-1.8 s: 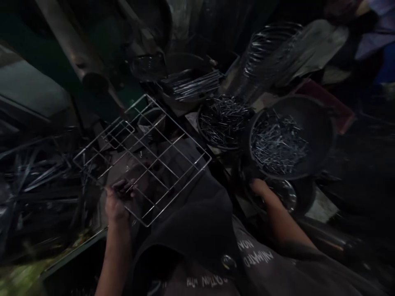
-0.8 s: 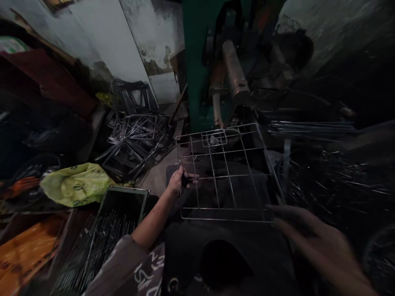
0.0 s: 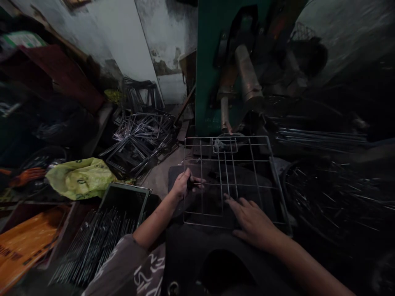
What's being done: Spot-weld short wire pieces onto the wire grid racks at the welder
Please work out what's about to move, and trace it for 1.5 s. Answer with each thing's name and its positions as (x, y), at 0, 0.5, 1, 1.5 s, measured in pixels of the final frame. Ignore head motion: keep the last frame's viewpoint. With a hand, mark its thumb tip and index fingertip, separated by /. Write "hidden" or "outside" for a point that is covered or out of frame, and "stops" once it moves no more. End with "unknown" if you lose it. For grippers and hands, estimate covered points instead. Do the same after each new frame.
wire grid rack: (232, 181) (233, 182) (234, 169) (236, 161)
left hand: (189, 169)/(191, 178) (190, 168)/(190, 178) (194, 152)/(194, 162) (197, 145)/(196, 155)
right hand: (241, 228)/(224, 203) (236, 230)/(222, 207) (234, 211)/(224, 189) (236, 201)/(226, 179)

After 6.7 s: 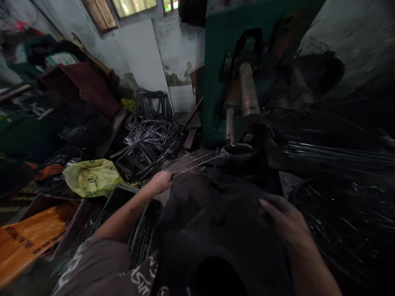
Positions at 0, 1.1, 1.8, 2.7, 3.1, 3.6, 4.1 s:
wire grid rack: (196, 161) (216, 159) (217, 155) (220, 156) (220, 154) (219, 154) (224, 153)
left hand: (176, 177)/(173, 179) (187, 172)/(183, 174) (190, 166)/(185, 170) (194, 166)/(189, 170) (195, 165)/(191, 169) (195, 165)/(192, 169) (201, 162)/(196, 167)
right hand: (259, 200)/(261, 199) (226, 159)/(233, 161) (230, 152)/(237, 154) (233, 152)/(240, 152) (232, 149)/(239, 150) (232, 148)/(239, 150) (238, 147)/(241, 150)

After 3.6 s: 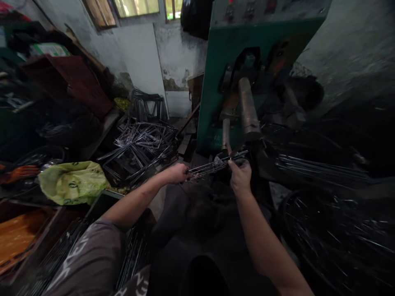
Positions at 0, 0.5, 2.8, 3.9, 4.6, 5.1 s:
wire grid rack: (217, 164) (222, 163) (241, 170) (246, 162) (245, 155) (247, 155)
left hand: (192, 175)/(188, 179) (198, 172)/(193, 177) (209, 179)/(204, 182) (219, 173)/(212, 176) (222, 165)/(215, 169) (222, 165)/(216, 169)
right hand: (230, 160)/(236, 162) (236, 159)/(238, 161) (266, 230)/(270, 235) (227, 169)/(228, 171) (229, 160)/(230, 162) unknown

